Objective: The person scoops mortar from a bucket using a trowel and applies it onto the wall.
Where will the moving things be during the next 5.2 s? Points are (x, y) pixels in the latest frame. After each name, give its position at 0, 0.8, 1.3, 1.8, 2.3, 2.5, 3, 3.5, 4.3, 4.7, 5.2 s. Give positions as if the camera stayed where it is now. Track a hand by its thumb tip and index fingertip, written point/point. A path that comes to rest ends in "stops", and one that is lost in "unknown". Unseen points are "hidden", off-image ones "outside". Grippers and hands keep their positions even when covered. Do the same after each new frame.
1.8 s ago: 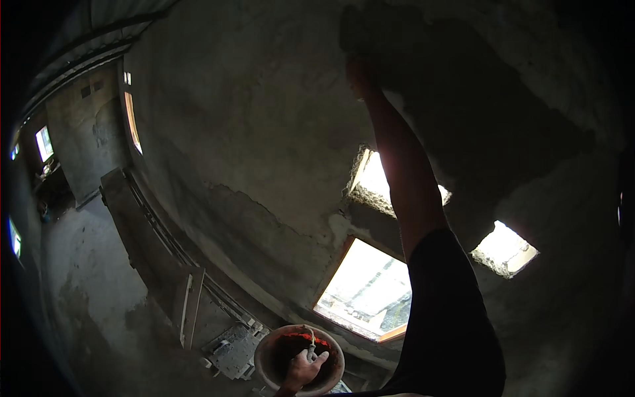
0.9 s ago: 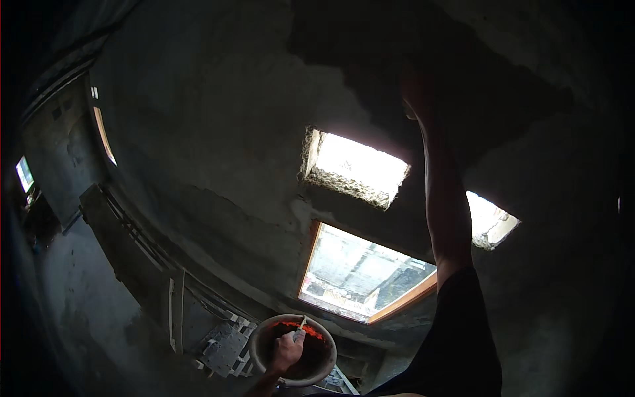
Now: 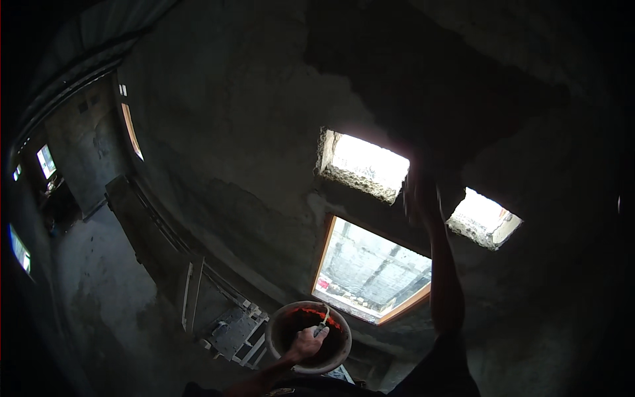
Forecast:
mortar-coated orange bucket: (309, 337) (347, 361) (336, 369) (345, 372) (350, 376) stops
pointed masonry trowel: (417, 149) (363, 378) (347, 391) (349, 392) (343, 374) (332, 377) (337, 379) (336, 383) (338, 376) (337, 382) (337, 388)
left hand: (325, 328)/(320, 334) (356, 359)/(350, 369) (310, 347)/(300, 352) (325, 354)/(313, 350) (331, 358)/(325, 352) stops
right hand: (404, 169)/(400, 184) outside outside outside (348, 380)/(352, 381) (340, 385)/(344, 385) (353, 379)/(354, 381) (352, 385)/(352, 387) (351, 378)/(350, 380) (355, 383)/(356, 383) (353, 390)/(353, 394)

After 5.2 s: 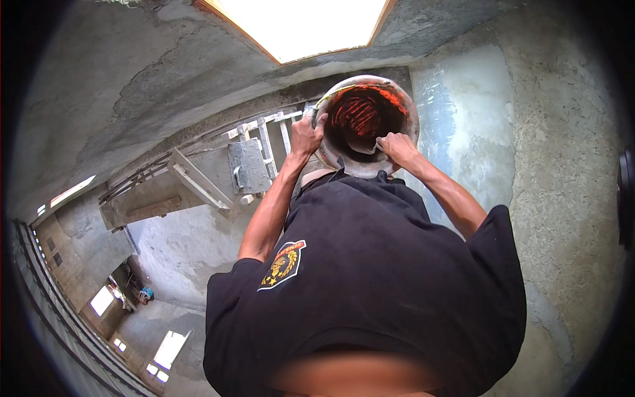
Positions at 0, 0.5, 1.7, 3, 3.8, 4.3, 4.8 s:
mortar-coated orange bucket: (366, 126) (366, 127) (370, 126) (352, 118) (227, 113) (233, 145) (237, 136)
pointed masonry trowel: (366, 148) (366, 150) (362, 150) (375, 109) hidden hidden hidden
left hand: (327, 116)/(319, 114) (328, 117)/(320, 113) (332, 112)/(325, 113) (307, 114)/(290, 112) (233, 87)/(246, 96) (222, 119)/(237, 133) (233, 114)/(245, 128)
right hand: (384, 141)/(387, 145) (384, 148)/(387, 149) (393, 159)/(395, 147) (389, 135)/(396, 119) unknown

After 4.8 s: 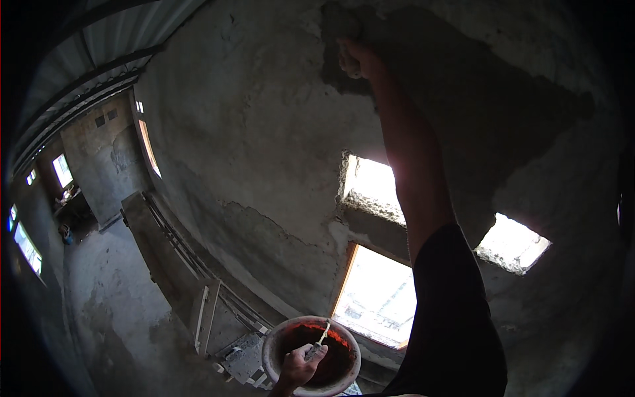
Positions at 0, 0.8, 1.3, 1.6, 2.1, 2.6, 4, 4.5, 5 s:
mortar-coated orange bucket: (312, 357) (310, 368) (310, 361) (306, 359) (313, 362) (316, 369) (309, 368) (307, 369) (303, 368)
pointed masonry trowel: (343, 33) (341, 35) (345, 33) (339, 36) (345, 37) (334, 64) (337, 57) (345, 40) (325, 63)
left hand: (326, 347)/(318, 357) (329, 356)/(319, 365) (332, 356)/(320, 366) (329, 353)/(320, 364) (336, 358)/(327, 367) (339, 363)/(330, 372) (334, 363)/(323, 372) stops
right hand: (340, 37)/(337, 46) (336, 50)/(337, 61) (338, 46)/(343, 57) (332, 48)/(338, 54) (339, 67)/(341, 63) (336, 84)/(345, 92) (339, 72)/(342, 72) (337, 67)/(345, 62) (335, 66)/(346, 63)

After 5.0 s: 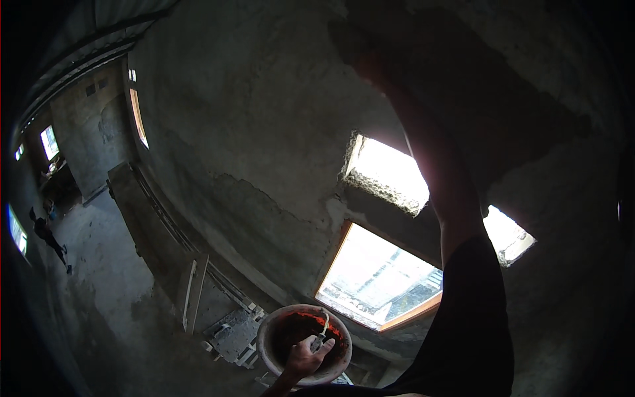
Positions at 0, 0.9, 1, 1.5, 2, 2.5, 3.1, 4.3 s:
mortar-coated orange bucket: (305, 345) (308, 348) (307, 349) (305, 340) (307, 342) (314, 342) (310, 349) (317, 354)
pointed masonry trowel: (348, 43) (359, 24) (358, 18) (392, 16) (378, 20) (391, 20) (415, 23) (386, 40)
right hand: (358, 48)/(367, 46) (373, 40)/(382, 42) (372, 31)/(380, 34) (391, 32)/(397, 36) (373, 32)/(381, 38) (393, 35)/(400, 37) (420, 36)/(425, 39) (388, 57)/(394, 59)

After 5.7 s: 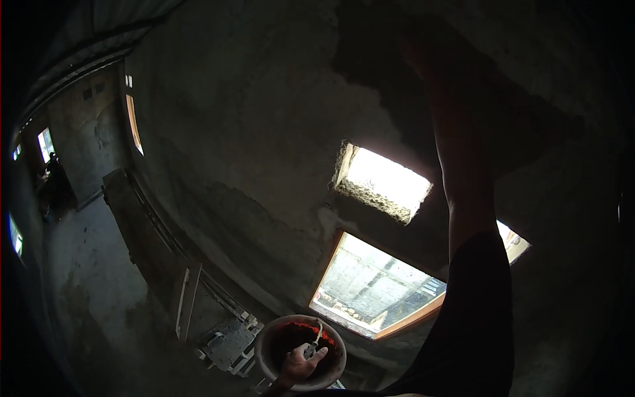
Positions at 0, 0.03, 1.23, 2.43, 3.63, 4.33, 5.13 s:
mortar-coated orange bucket: (301, 354) (301, 352) (299, 353) (301, 354) (291, 351) (333, 362) (362, 384)
pointed masonry trowel: (400, 30) (404, 30) (379, 40) (434, 41) (307, 173) (381, 358) outside
left hand: (327, 350)/(314, 355) (326, 349)/(314, 356) (322, 351)/(313, 357) (324, 349)/(314, 353) (321, 349)/(309, 353) (355, 357)/(350, 364) (352, 376)/(343, 378)
right hand: (409, 44)/(413, 49) (408, 46)/(412, 51) (377, 55)/(384, 59) (439, 49)/(445, 57) (322, 197)/(334, 203) (381, 386)/(389, 376) outside

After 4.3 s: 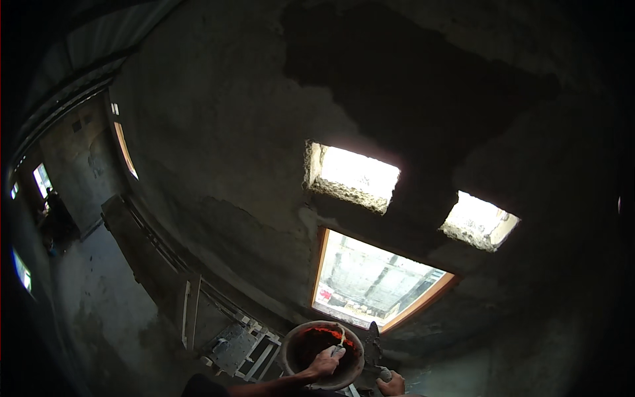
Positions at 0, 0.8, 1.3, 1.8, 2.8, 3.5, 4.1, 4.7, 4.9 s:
mortar-coated orange bucket: (322, 356) (354, 376) (350, 384) (357, 396) (354, 388) (350, 386) (348, 376) (334, 358) (325, 351)
pointed masonry trowel: (375, 349) (355, 396) outside outside outside outside (379, 365) (459, 186) (464, 130)
left hand: (344, 350)/(340, 357) (343, 369)/(334, 371) (321, 369)/(312, 361) (331, 380)/(328, 374) (327, 373)/(321, 367) (323, 368)/(317, 366) (322, 361)/(318, 347) (362, 357)/(352, 363) (350, 347)/(340, 353)
right hand: (378, 377)/(386, 367) outside outside outside outside outside (367, 396)/(370, 395) (450, 237)/(433, 232) (460, 166)/(443, 168)

